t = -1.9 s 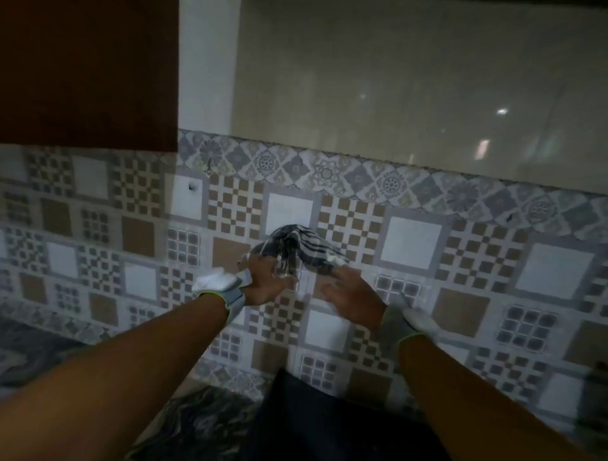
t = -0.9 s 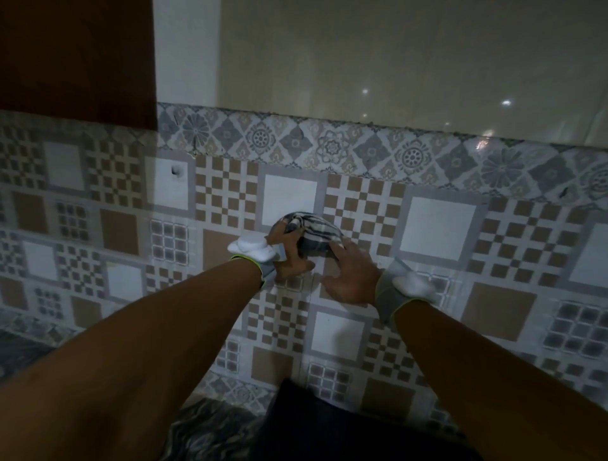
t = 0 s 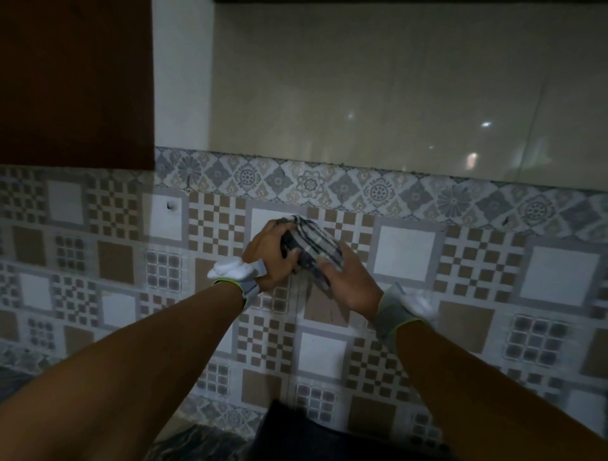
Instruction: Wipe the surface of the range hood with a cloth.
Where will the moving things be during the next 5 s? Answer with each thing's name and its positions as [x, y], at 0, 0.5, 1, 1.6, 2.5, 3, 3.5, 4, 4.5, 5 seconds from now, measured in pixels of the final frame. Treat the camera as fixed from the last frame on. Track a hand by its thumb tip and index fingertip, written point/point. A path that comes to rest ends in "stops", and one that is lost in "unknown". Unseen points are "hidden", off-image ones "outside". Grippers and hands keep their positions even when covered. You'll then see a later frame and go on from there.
black and white checked cloth: [312, 247] [337, 249] [420, 208] outside hidden hidden hidden hidden hidden hidden
left hand: [297, 249]/[292, 225] [314, 209]/[325, 197] [403, 116]/[409, 99] outside unknown
right hand: [316, 255]/[319, 239] [346, 201]/[357, 185] [447, 132]/[473, 145] outside unknown

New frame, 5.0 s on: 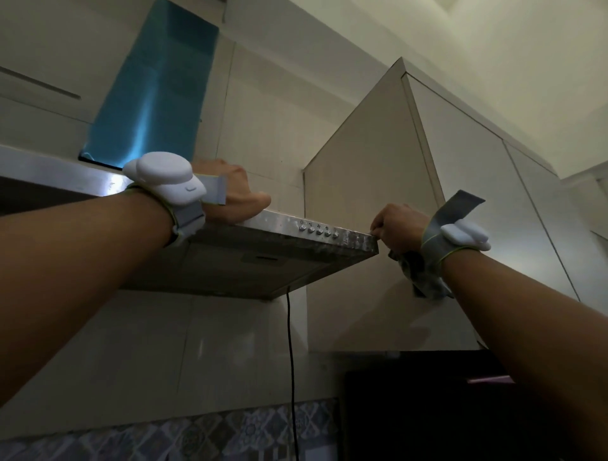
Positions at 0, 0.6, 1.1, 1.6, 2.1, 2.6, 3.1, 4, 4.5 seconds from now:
black and white checked cloth: [420, 272] [421, 267] [408, 265] [410, 273] [406, 264] [400, 265] [396, 271] [379, 258] [376, 267]
right hand: [376, 227]/[370, 231] [374, 212]/[367, 217] [364, 216]/[358, 219] [364, 221]/[357, 226] [358, 213]/[353, 215] [351, 215]/[347, 219] [345, 220]/[341, 225] [327, 207]/[324, 210] [324, 214]/[319, 218]

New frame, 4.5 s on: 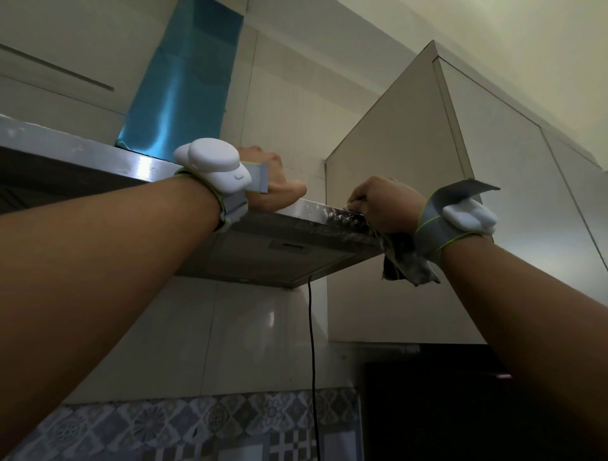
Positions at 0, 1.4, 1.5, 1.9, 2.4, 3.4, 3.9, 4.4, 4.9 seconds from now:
black and white checked cloth: [405, 257] [367, 241] [363, 241] [355, 238] [331, 232] [281, 223] [255, 215] [226, 209] [193, 201]
left hand: [305, 184]/[267, 189] [288, 171]/[260, 191] [287, 170]/[259, 191] [275, 163]/[259, 184] [239, 147]/[224, 175] [151, 114]/[144, 155] [120, 100]/[110, 141] [92, 93]/[85, 133] [46, 78]/[42, 117]
right hand: [352, 202]/[346, 206] [311, 188]/[310, 196] [307, 188]/[305, 194] [293, 183]/[290, 188] [270, 171]/[269, 178] [216, 153]/[221, 163] [180, 141]/[190, 150] [143, 130]/[157, 141] [115, 129]/[127, 133]

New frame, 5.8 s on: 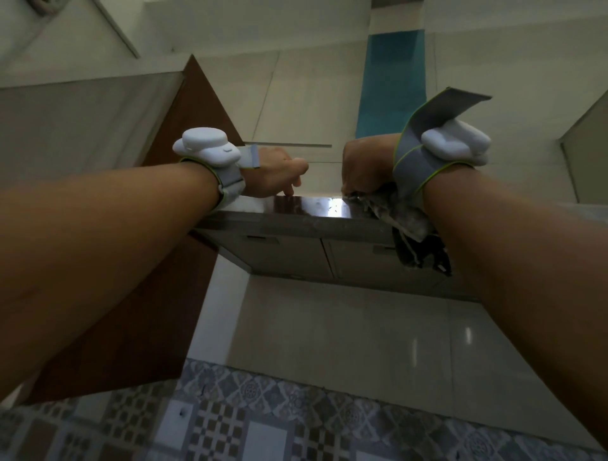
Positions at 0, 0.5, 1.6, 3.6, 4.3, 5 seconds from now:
black and white checked cloth: [409, 226] [375, 226] [330, 219] [317, 214] [360, 227] [377, 280]
left hand: [302, 161]/[300, 187] [276, 162]/[278, 187] [261, 159]/[267, 186] [241, 164]/[243, 189] [259, 170]/[248, 197] [303, 231]/[298, 201]
right hand: [351, 190]/[349, 186] [321, 189]/[320, 185] [267, 180]/[276, 173] [264, 171]/[275, 169] [291, 173]/[304, 174] [318, 191]/[318, 191]

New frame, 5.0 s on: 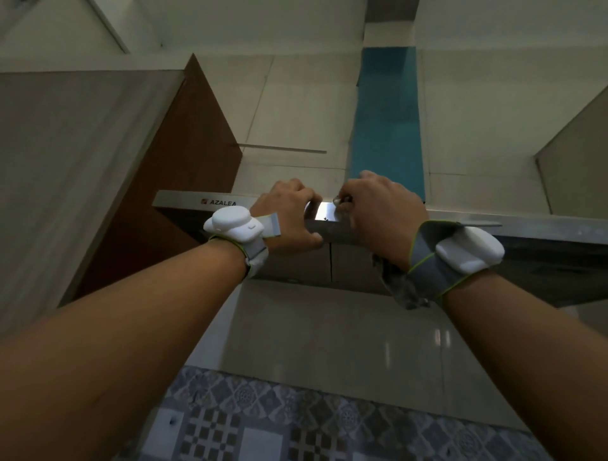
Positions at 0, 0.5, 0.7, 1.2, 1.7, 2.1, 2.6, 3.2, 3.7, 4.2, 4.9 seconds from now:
black and white checked cloth: [399, 283] [372, 290] [379, 296] [376, 292] [395, 287] [416, 296] [420, 294] [433, 294] [437, 290] [441, 295] [452, 300]
left hand: [323, 234]/[316, 205] [329, 239]/[313, 207] [335, 237]/[318, 203] [334, 236]/[315, 203] [339, 234]/[316, 204] [341, 233]/[314, 203] [341, 233]/[314, 202] [373, 248]/[353, 206] [381, 245]/[351, 205] [386, 241]/[351, 210] [382, 243]/[350, 206]
right hand: [343, 196]/[340, 197] [330, 205]/[324, 205] [337, 211]/[331, 208] [333, 205]/[329, 206] [347, 203]/[347, 203] [361, 209]/[360, 209] [363, 208]/[363, 211] [376, 207]/[374, 206] [387, 201]/[381, 202] [394, 207]/[395, 204] [395, 209]/[392, 209]

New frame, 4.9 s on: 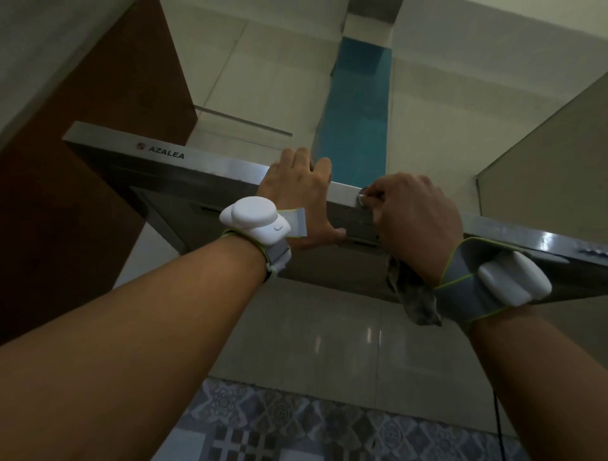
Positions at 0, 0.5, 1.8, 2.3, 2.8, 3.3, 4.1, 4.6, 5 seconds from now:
black and white checked cloth: [414, 293] [421, 289] [449, 298] [457, 303] [455, 305] [457, 297] [471, 250] [489, 286] [507, 314]
left hand: [349, 227]/[320, 182] [351, 226]/[319, 182] [380, 234]/[352, 191] [392, 249]/[369, 196] [395, 250]/[368, 195] [401, 250]/[368, 194] [402, 250]/[366, 194] [406, 249]/[368, 194] [407, 249]/[370, 193]
right hand: [369, 191]/[364, 191] [378, 190]/[373, 189] [404, 199]/[396, 199] [412, 199]/[402, 200] [407, 204]/[401, 203] [412, 199]/[406, 201] [418, 180]/[406, 184] [433, 198]/[424, 199] [449, 213]/[442, 214]

